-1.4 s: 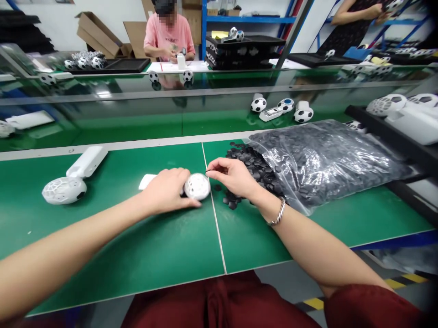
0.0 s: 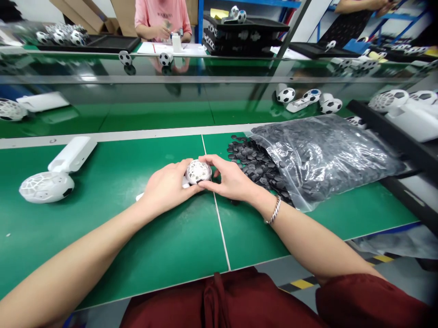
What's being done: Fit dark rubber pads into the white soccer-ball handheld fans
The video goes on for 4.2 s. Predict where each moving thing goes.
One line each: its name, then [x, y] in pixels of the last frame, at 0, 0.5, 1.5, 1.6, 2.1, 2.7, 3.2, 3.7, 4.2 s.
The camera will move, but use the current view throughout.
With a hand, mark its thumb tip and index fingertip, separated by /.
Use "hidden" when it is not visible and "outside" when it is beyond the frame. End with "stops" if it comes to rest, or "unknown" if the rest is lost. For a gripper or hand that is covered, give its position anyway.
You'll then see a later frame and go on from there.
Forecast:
white soccer-ball handheld fan: [192, 176] [187, 178] [186, 172] [186, 172] [185, 171] [186, 175] [173, 166] [185, 173] [184, 173]
dark rubber pad: hidden hidden hidden hidden [223, 194] [223, 194] [203, 193] [205, 183] [196, 186]
left hand: [205, 184]/[195, 163] [195, 183]/[197, 161] [201, 192]/[203, 162] [201, 191]/[203, 162] [199, 191]/[203, 163] [197, 194]/[204, 167] [190, 184]/[192, 158] [197, 191]/[202, 166] [203, 191]/[201, 165]
right hand: [200, 185]/[198, 163] [213, 180]/[213, 171] [233, 197]/[227, 191] [235, 197]/[229, 190] [229, 166]/[224, 166] [222, 193]/[217, 191] [203, 196]/[203, 192] [208, 185]/[204, 186] [198, 188]/[203, 182]

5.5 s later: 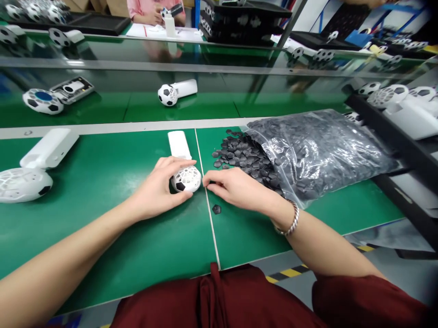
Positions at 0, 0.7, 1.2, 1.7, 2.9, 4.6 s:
white soccer-ball handheld fan: [183, 168] [184, 171] [184, 170] [187, 166] [187, 173] [69, 94]
white soccer-ball handheld fan: [36, 169] [36, 169] [36, 169] [36, 169] [36, 169] [14, 166]
left hand: [190, 192]/[196, 164] [187, 194]/[198, 170] [195, 191]/[197, 172] [193, 188]/[192, 166] [189, 191]/[193, 171] [44, 196]/[43, 161]
right hand: [211, 187]/[206, 190] [202, 186]/[196, 188] [192, 188]/[198, 178] [226, 157]/[228, 158] [191, 185]/[191, 186] [217, 217]/[213, 204]

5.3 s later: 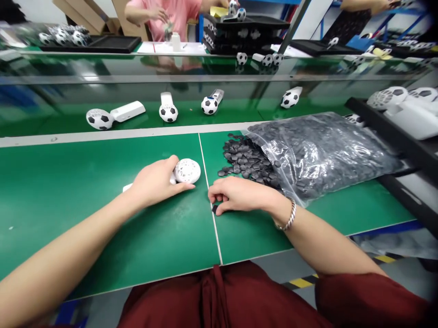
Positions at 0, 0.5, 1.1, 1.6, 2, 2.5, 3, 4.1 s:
white soccer-ball handheld fan: [174, 176] [183, 179] [183, 182] [186, 180] [188, 181] [181, 178] stops
dark rubber pad: [215, 209] [205, 181] [198, 186] [199, 186] [198, 187] [190, 187] [185, 187] [183, 188]
dark rubber pad: hidden hidden hidden hidden hidden [222, 174] [209, 178] [200, 184]
left hand: [193, 186]/[177, 170] [197, 188]/[187, 171] [199, 191]/[192, 159] [201, 189]/[195, 166] [197, 190]/[195, 165] [181, 182]/[194, 162] [179, 183]/[196, 164] [201, 186]/[196, 165]
right hand: [217, 215]/[215, 207] [207, 186]/[201, 183] [205, 185]/[196, 187] [200, 187]/[199, 169] [218, 169]/[219, 168] [221, 175]/[221, 174] [210, 180]/[202, 176] [202, 183]/[206, 183]

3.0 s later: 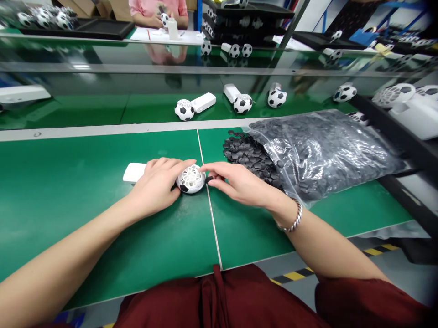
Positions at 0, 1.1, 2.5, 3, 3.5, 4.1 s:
white soccer-ball handheld fan: [178, 178] [179, 178] [185, 169] stops
dark rubber pad: [209, 179] [200, 185] hidden hidden hidden hidden
dark rubber pad: hidden hidden [208, 164] [198, 176] [201, 186] [195, 188]
left hand: [177, 184]/[195, 163] [201, 188]/[195, 164] [199, 190]/[201, 173] [199, 182]/[198, 184] [194, 193]/[198, 171] [193, 191]/[199, 172]
right hand: [211, 181]/[202, 177] [201, 185]/[206, 185] [210, 165]/[206, 166] [203, 180]/[197, 178] [204, 185]/[203, 187] [196, 189]/[201, 187]

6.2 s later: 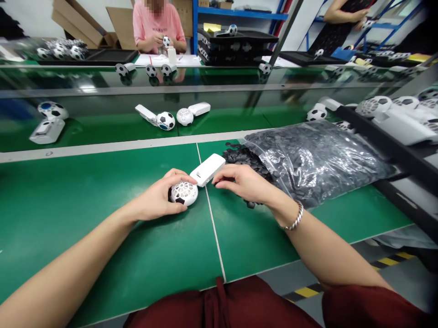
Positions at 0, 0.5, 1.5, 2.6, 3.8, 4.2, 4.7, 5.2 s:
white soccer-ball handheld fan: [194, 184] [190, 186] [150, 128] [232, 118] stops
white soccer-ball handheld fan: [191, 114] [191, 114] [191, 114] [214, 173] [193, 185] [192, 185] [193, 183] [192, 187]
dark rubber pad: hidden hidden hidden hidden [213, 177] [203, 190] [201, 188] [202, 193]
left hand: [185, 206]/[197, 186] [182, 206]/[195, 187] [154, 143]/[146, 133] [202, 180]/[215, 146] [202, 193]/[196, 164] [203, 192]/[198, 166] [203, 192]/[198, 167] [194, 194]/[199, 170]
right hand: [218, 184]/[213, 185] [200, 195]/[198, 197] [215, 124]/[217, 112] [225, 173]/[205, 156] [217, 180]/[215, 180] [205, 189]/[208, 191] [204, 190]/[209, 177] [226, 169]/[227, 166]

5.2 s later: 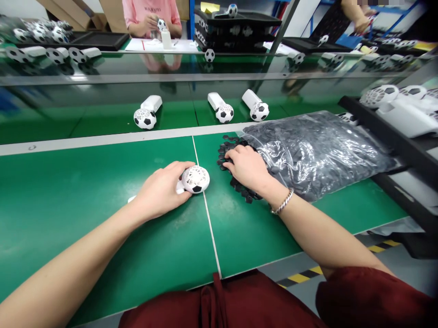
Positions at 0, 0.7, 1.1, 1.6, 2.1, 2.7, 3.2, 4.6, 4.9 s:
white soccer-ball handheld fan: [185, 183] [179, 180] [180, 178] [180, 176] [181, 175] [180, 175] [183, 172] [186, 173] [187, 172]
dark rubber pad: [196, 189] [187, 188] [184, 188] [182, 187] [181, 187] hidden hidden hidden hidden
dark rubber pad: hidden hidden [208, 176] [199, 191] [198, 189] [197, 190] hidden hidden hidden
left hand: [188, 190]/[194, 165] [176, 183]/[196, 165] [176, 181]/[198, 167] [197, 197]/[198, 166] [200, 192]/[198, 168] [199, 197]/[198, 170] [195, 195]/[200, 173] [197, 195]/[198, 174] [198, 199]/[195, 165]
right hand: [222, 163]/[224, 160] [220, 172]/[219, 172] [213, 179]/[208, 179] [200, 191]/[203, 192] [199, 190]/[205, 177] [220, 156]/[220, 157] [214, 163]/[212, 165] [218, 172]/[221, 167] [224, 170]/[222, 169]

